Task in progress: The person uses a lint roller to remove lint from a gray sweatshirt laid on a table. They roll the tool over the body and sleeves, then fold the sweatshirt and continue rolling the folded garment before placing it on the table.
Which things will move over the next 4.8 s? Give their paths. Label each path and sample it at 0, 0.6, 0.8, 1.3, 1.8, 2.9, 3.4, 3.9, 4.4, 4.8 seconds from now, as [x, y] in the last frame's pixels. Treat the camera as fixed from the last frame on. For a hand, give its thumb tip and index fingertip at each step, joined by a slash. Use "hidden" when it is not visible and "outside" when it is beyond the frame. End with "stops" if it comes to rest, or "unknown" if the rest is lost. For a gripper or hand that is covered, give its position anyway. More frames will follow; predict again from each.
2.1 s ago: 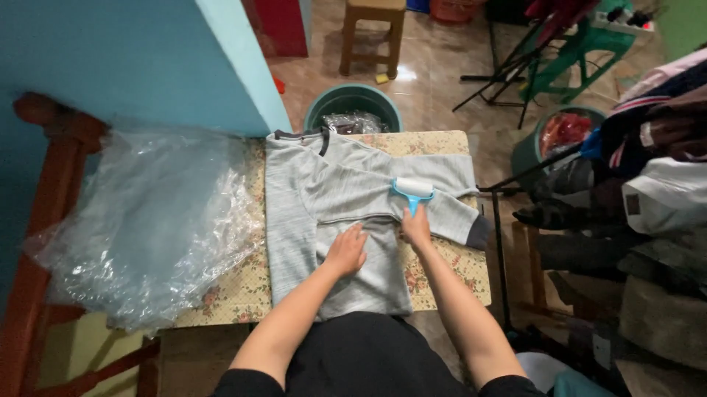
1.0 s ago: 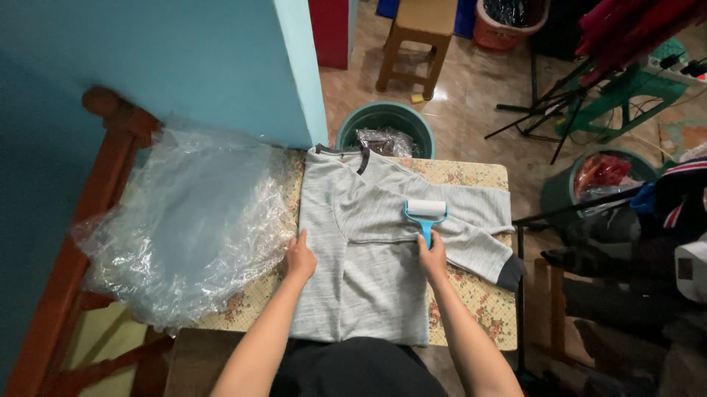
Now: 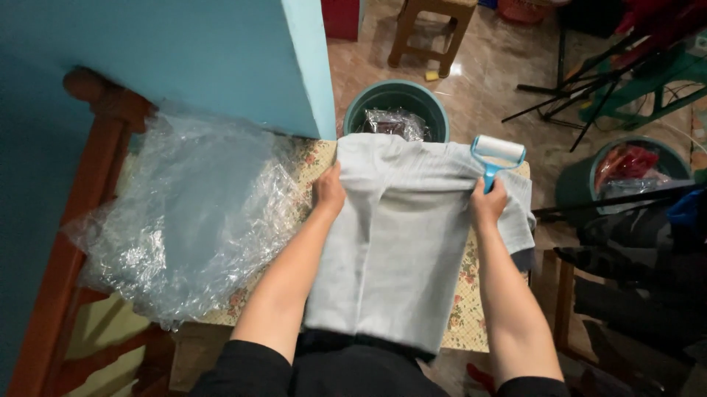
gray sweatshirt: [395, 226] [419, 227] [419, 227] [419, 227] [419, 227] [411, 224] [407, 222] [402, 217] [400, 212] [398, 207]
blue lint roller: [493, 164] [422, 232] [378, 264] [374, 244] [376, 188] [453, 219] [446, 252] [450, 224] [444, 269] [427, 254]
left hand: [336, 182]/[338, 163] [351, 277]/[351, 258] [354, 284]/[353, 274] [355, 278]/[333, 240] [358, 284]/[347, 241] [341, 257]/[345, 230] [331, 298]/[333, 284] [332, 244]/[327, 240] [326, 274]/[321, 265] [343, 254]/[345, 208]
right hand: [480, 178]/[484, 183] [415, 248]/[426, 240] [379, 276]/[382, 271] [378, 257]/[386, 245] [365, 190]/[374, 187] [451, 225]/[457, 224] [440, 258]/[444, 253] [446, 232]/[452, 232] [438, 281]/[446, 274] [454, 235]/[465, 234]

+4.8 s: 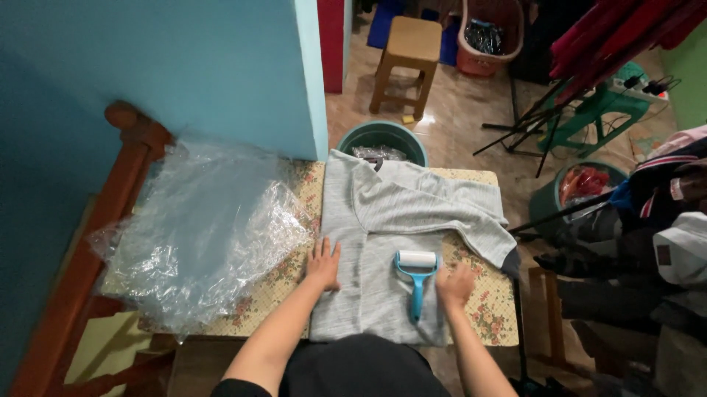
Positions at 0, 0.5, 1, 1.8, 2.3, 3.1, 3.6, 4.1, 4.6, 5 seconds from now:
blue lint roller: [418, 277] [418, 277] [418, 277] [418, 277] [418, 277] [418, 277] [418, 277] [418, 277] [426, 272] [401, 258]
left hand: [338, 289]/[338, 245] [332, 294]/[336, 240] [334, 299]/[333, 241] [331, 252]/[343, 264] [340, 294]/[347, 300] [330, 304]/[333, 298] [326, 318]/[332, 317] [333, 322]/[333, 322] [338, 293]/[335, 288] [336, 266]/[334, 261]
right hand: [441, 266]/[451, 264] [485, 258]/[510, 263] [508, 259]/[509, 258] [345, 305]/[342, 291] [357, 283]/[365, 277] [339, 316]/[337, 314] [352, 319]/[352, 325] [353, 323]/[358, 324] [422, 281]/[442, 269] [399, 277]/[404, 280]

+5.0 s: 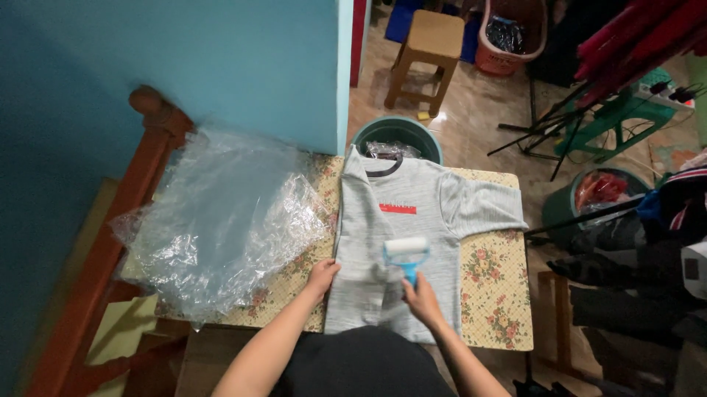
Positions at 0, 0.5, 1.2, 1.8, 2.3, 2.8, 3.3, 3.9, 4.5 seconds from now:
blue lint roller: [408, 264] [369, 208] [361, 204] [355, 227] [354, 204] [359, 195] [352, 256] [363, 274] [362, 258]
left hand: [340, 264]/[338, 259] [339, 267]/[338, 272] [343, 271]/[338, 277] [342, 277]/[336, 282] [343, 280]/[340, 283] [343, 281]/[337, 285] [347, 290]/[339, 295] stops
right hand: [402, 280]/[408, 283] [370, 226]/[370, 231] [362, 230]/[369, 231] [360, 259]/[367, 262] [358, 238]/[365, 233] [359, 217]/[367, 218] [361, 283]/[367, 285] [369, 298]/[378, 296] [358, 277]/[365, 277]

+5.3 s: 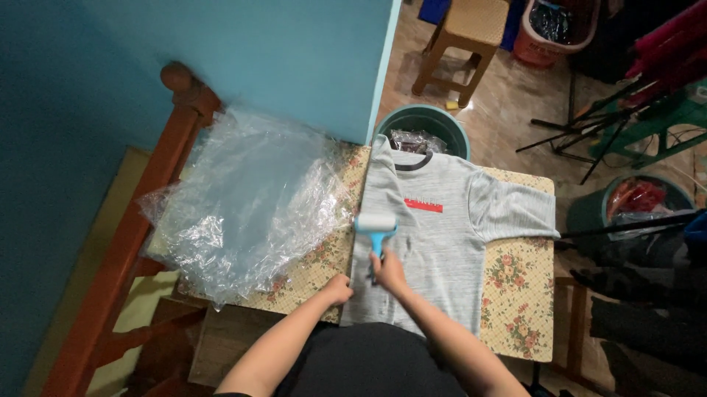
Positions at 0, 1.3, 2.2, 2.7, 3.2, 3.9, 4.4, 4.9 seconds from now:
gray sweatshirt: [422, 238] [425, 240] [414, 241] [409, 248] [406, 246] [407, 239] [416, 224] [424, 227]
blue lint roller: [377, 235] [389, 272] [471, 245] [472, 227] [483, 189] [473, 184] [422, 231] [418, 217]
left hand: [354, 292]/[350, 294] [359, 291]/[354, 292] [352, 279]/[344, 268] [345, 267]/[345, 261] [348, 240]/[343, 233] [350, 236]/[345, 234] [360, 269]/[347, 251] [365, 276]/[358, 271]
right hand: [370, 253]/[378, 254] [390, 295]/[397, 295] [463, 263]/[471, 264] [462, 243]/[463, 248] [478, 201]/[476, 211] [468, 199]/[476, 202] [418, 257]/[426, 252] [413, 230]/[413, 235]

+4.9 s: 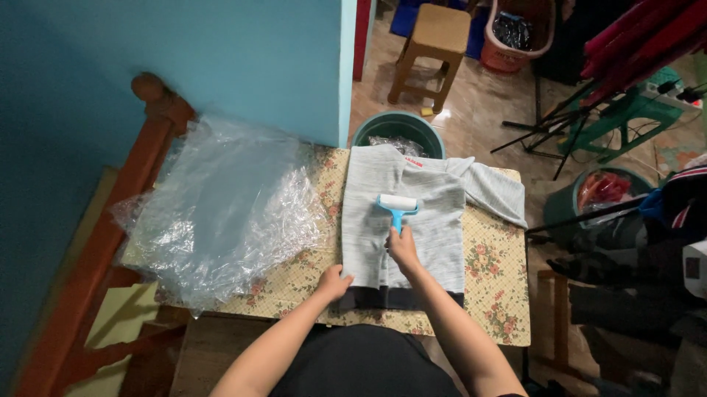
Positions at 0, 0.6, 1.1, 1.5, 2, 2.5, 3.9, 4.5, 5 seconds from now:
blue lint roller: [398, 214] [385, 216] [368, 237] [366, 204] [371, 177] [366, 206] [439, 260] [448, 230] [472, 261]
left hand: [351, 276]/[344, 272] [359, 289]/[353, 287] [358, 290]/[351, 285] [357, 284]/[346, 278] [344, 287]/[340, 267] [350, 289]/[362, 282] [332, 294]/[325, 299] [334, 266]/[331, 262] [335, 291]/[326, 268]
right hand: [394, 227]/[394, 231] [387, 232]/[390, 234] [378, 264]/[383, 265] [372, 230]/[380, 230] [376, 198]/[383, 202] [372, 236]/[379, 240] [430, 290]/[442, 280] [441, 262]/[452, 253] [456, 285]/[470, 282]

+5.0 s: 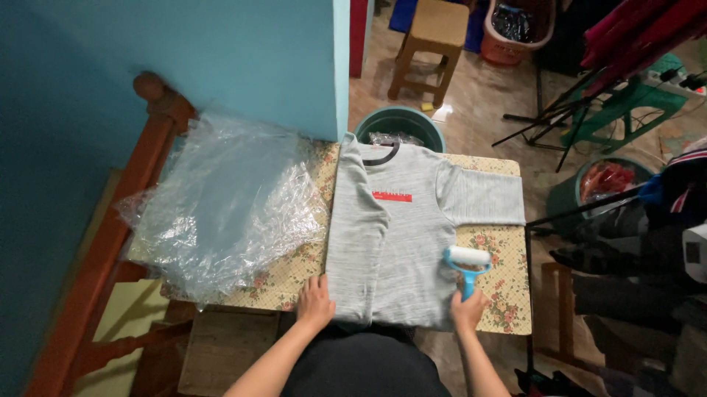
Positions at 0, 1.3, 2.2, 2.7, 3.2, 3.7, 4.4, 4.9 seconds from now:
gray sweatshirt: [395, 229] [391, 249] [391, 243] [369, 227] [363, 222] [373, 222] [374, 219] [376, 213]
blue lint roller: [468, 272] [484, 243] stops
left hand: [333, 301]/[324, 278] [380, 255]/[374, 220] [414, 196]/[425, 193] [370, 153]/[377, 152] [355, 246]/[350, 250] [375, 278]/[371, 277] [342, 282]/[346, 263] [351, 256]/[345, 256]
right hand: [457, 292]/[471, 289] [509, 231]/[517, 247] [422, 245]/[445, 225] [377, 265]/[387, 255] [392, 307]/[399, 299] [363, 315]/[362, 321] [396, 286]/[405, 281] [409, 268]/[418, 262]

